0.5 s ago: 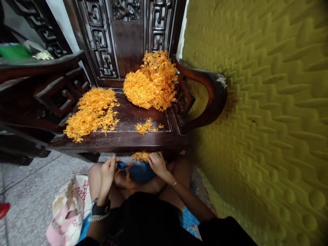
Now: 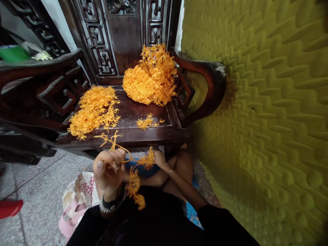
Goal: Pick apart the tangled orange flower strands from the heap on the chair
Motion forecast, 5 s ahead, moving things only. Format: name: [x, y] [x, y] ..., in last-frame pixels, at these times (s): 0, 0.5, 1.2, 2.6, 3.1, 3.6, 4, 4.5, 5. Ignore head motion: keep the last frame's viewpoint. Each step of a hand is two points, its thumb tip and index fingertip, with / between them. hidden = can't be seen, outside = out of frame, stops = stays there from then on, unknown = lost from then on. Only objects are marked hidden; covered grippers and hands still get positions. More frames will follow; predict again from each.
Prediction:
branched orange flower strand: [132, 164] [146, 167] [157, 164] [247, 177] [219, 150] [203, 147] [180, 161] [201, 154] [194, 154]
left hand: [100, 163]/[114, 169] [80, 144]/[108, 155] [113, 162]/[132, 163] [103, 147]/[108, 153] [149, 118]/[148, 118] [153, 138]/[157, 147] [136, 139]/[139, 149] [75, 142]/[80, 155] [135, 148]/[132, 149]

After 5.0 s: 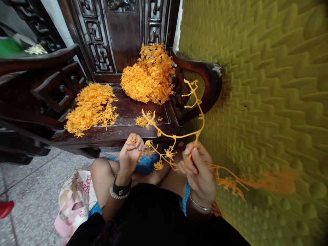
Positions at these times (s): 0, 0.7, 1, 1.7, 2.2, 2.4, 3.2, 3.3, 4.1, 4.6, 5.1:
branched orange flower strand: [194, 147] [187, 150] [170, 153] [196, 141] [173, 157] [188, 161] [170, 150] [167, 150] [160, 148] [171, 146] [229, 152]
handful of small orange florets: [134, 141] hidden hidden [142, 152] hidden hidden hidden hidden hidden hidden [108, 169]
left hand: [136, 143]/[132, 144] [148, 139]/[151, 147] [128, 132]/[131, 136] [143, 143]/[146, 146] [111, 131]/[115, 140] [65, 130]/[74, 138] [149, 153]/[151, 152] [150, 150]/[156, 158] [148, 154]/[154, 152] [158, 170]/[151, 179] [110, 164]/[110, 174]
right hand: [193, 146]/[187, 154] [190, 147]/[184, 155] [175, 157]/[169, 164] [196, 139]/[189, 146] [177, 159]/[169, 166] [183, 159]/[177, 165] [171, 148]/[170, 156] [169, 149]/[168, 158] [152, 157]/[156, 156] [168, 146]/[167, 157] [214, 146]/[209, 154]

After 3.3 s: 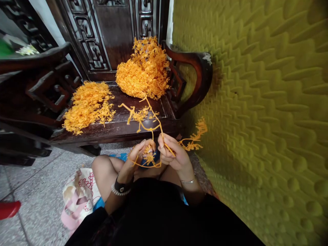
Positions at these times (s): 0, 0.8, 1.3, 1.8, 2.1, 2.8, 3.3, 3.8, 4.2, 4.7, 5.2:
branched orange flower strand: [163, 140] [156, 139] [167, 137] [220, 137] [170, 125] [141, 136] [164, 125] [155, 127] [212, 115] [160, 128] [158, 130]
handful of small orange florets: hidden hidden hidden [107, 162] [110, 161] [118, 157] [124, 154] [131, 152] [78, 162] [138, 151] [134, 144]
left hand: [147, 141]/[153, 149] [145, 145]/[151, 144] [156, 161]/[150, 170] [109, 157]/[110, 167] [139, 153]/[144, 159] [119, 141]/[123, 152] [122, 144]/[124, 143] [141, 145]/[142, 153] [86, 155]/[92, 167] [142, 147]/[145, 153] [140, 140]/[142, 151]
right hand: [163, 138]/[163, 146] [148, 147]/[153, 147] [163, 136]/[163, 147] [205, 132]/[203, 141] [156, 144]/[163, 127] [151, 147]/[151, 144] [164, 134]/[165, 132] [156, 138]/[159, 136] [200, 122]/[207, 123] [160, 132]/[158, 132] [155, 136]/[156, 137]

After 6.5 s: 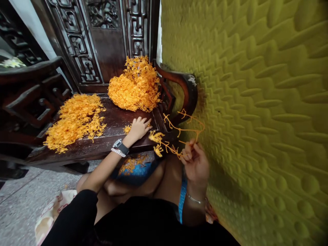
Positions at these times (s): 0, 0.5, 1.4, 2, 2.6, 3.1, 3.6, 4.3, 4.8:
branched orange flower strand: [182, 140] [179, 139] [177, 142] [163, 146] [167, 156] hidden hidden hidden hidden
branched orange flower strand: hidden hidden hidden hidden hidden hidden hidden [138, 164] [140, 188]
left hand: [151, 126]/[152, 119] [147, 123]/[150, 120] [93, 164]/[97, 155] [134, 152]/[134, 159] [69, 139]/[79, 147] [126, 124]/[125, 122] [124, 138]/[123, 132] [135, 155]/[136, 157] [130, 169]/[135, 171]
right hand: [193, 142]/[192, 144] [186, 141]/[185, 143] [185, 147]/[182, 150] [166, 153]/[160, 156] [162, 166]/[158, 172] [194, 195]/[190, 188] [198, 239]/[196, 234] [138, 161]/[139, 158] [135, 174]/[136, 174]

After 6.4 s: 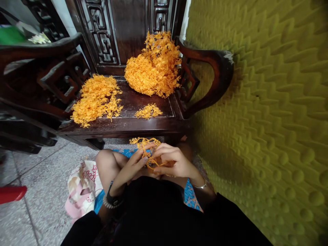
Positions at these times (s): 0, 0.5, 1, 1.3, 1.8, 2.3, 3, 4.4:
branched orange flower strand: [151, 152] [154, 161] [148, 159] [150, 166] [159, 170] [176, 157] [210, 162] [179, 180]
left hand: [148, 157]/[155, 147] [145, 147]/[147, 138] [141, 148]/[147, 144] [151, 158]/[153, 148] [143, 171]/[152, 161] [126, 149]/[129, 146] [137, 173]/[139, 183] [148, 162]/[150, 162]
right hand: [154, 171]/[168, 170] [155, 156]/[148, 150] [151, 152]/[151, 163] [154, 148]/[153, 158] [165, 155]/[173, 171] [188, 137]/[186, 153] [236, 147]/[235, 167] [152, 176]/[158, 185]

